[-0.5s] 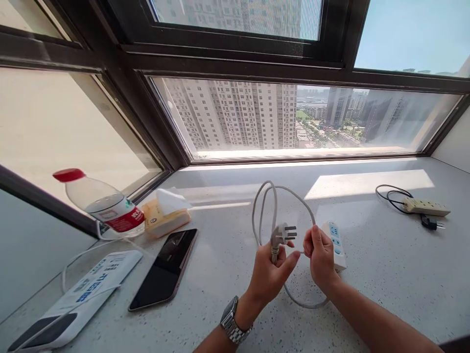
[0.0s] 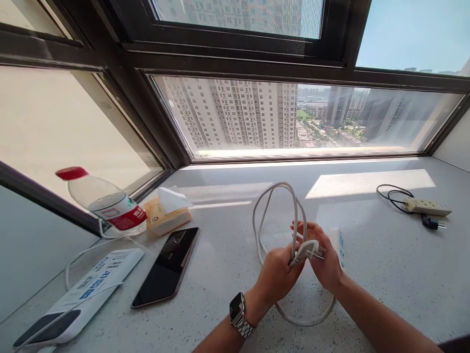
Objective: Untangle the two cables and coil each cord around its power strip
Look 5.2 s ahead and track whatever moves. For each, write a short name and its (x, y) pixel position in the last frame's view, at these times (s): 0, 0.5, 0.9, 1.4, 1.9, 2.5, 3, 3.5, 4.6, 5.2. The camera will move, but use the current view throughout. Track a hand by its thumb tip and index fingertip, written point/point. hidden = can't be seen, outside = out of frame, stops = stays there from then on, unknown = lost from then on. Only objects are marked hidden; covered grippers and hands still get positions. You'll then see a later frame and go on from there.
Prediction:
white power strip with grey cord: (336, 247) (351, 243) (363, 275) (322, 277) (312, 249) (319, 247) (303, 229) (312, 238) (311, 220) (346, 202)
left hand: (303, 254)/(302, 262) (235, 211)/(230, 224) (242, 192)/(235, 211) (183, 174)/(185, 194) (157, 164)/(152, 201) (319, 241)/(290, 260) (336, 250)/(320, 260) (304, 218)/(300, 239) (325, 242)/(315, 246) (335, 260)/(332, 236)
right hand: (319, 226)/(301, 229) (302, 264)/(295, 280) (298, 243)/(304, 255) (323, 283)/(317, 259) (314, 264)/(307, 238) (313, 225)/(314, 234) unknown

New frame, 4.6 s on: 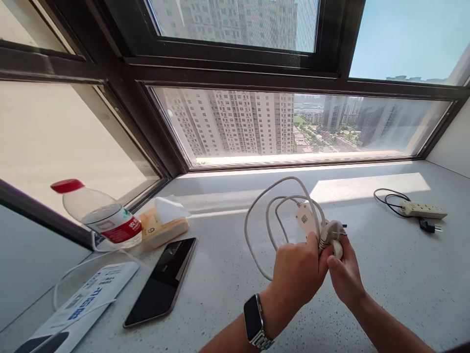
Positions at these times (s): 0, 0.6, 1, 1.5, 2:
white power strip with grey cord: (311, 227) (345, 208) (350, 199) (348, 205) (363, 190)
left hand: (326, 249)/(316, 253) (336, 267)/(332, 243) (293, 290)/(294, 281) (290, 287)/(294, 281) (287, 287)/(291, 283)
right hand: (328, 255)/(323, 226) (353, 209)/(353, 202) (355, 209)/(347, 204) (331, 220)/(334, 210) (355, 194)/(351, 197)

